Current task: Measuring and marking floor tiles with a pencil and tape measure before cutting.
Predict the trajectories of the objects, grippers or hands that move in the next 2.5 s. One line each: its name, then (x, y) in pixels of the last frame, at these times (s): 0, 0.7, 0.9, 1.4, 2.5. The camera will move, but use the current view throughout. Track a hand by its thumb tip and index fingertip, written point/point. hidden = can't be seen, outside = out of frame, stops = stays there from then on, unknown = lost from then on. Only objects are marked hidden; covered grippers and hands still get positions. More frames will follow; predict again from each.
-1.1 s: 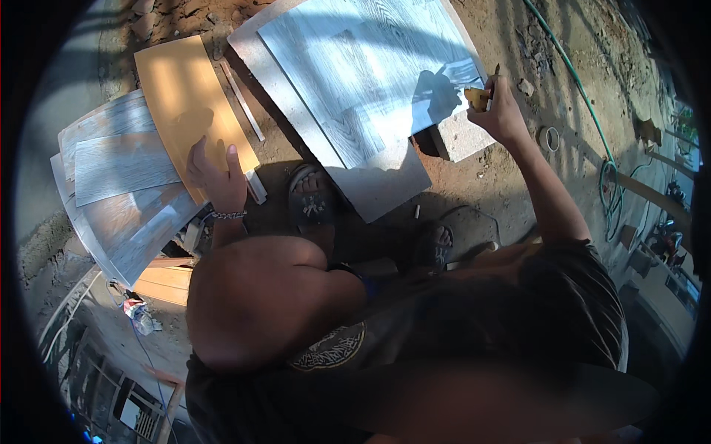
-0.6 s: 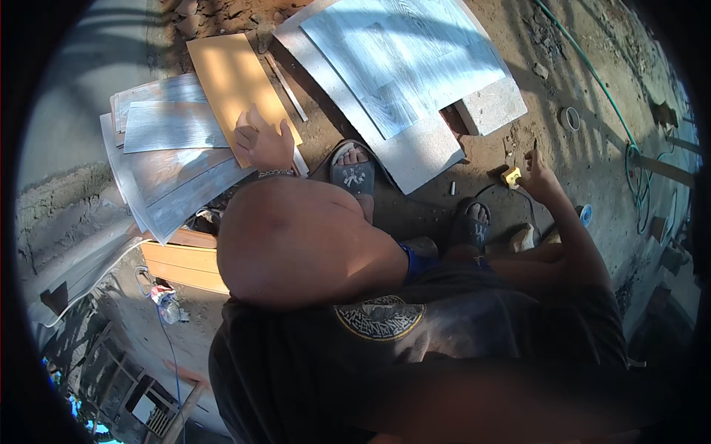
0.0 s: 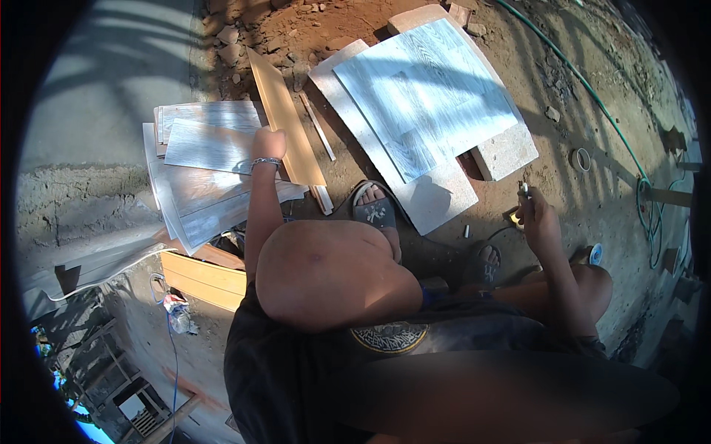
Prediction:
yellow-orange wood-look panel: (287, 120) (373, 92) (367, 89) (379, 126) (388, 114)
black and white marker pen: (526, 191) (518, 203) (515, 200) (501, 203) (471, 166)
left hand: (283, 131)/(278, 134) (364, 117)/(323, 98) (349, 104)/(314, 102) (360, 153)/(366, 142) (322, 87)/(310, 85)
right hand: (520, 202)/(522, 194) (513, 211)/(517, 214) (510, 209)/(515, 212) (495, 205)/(495, 212) (456, 159)/(465, 168)

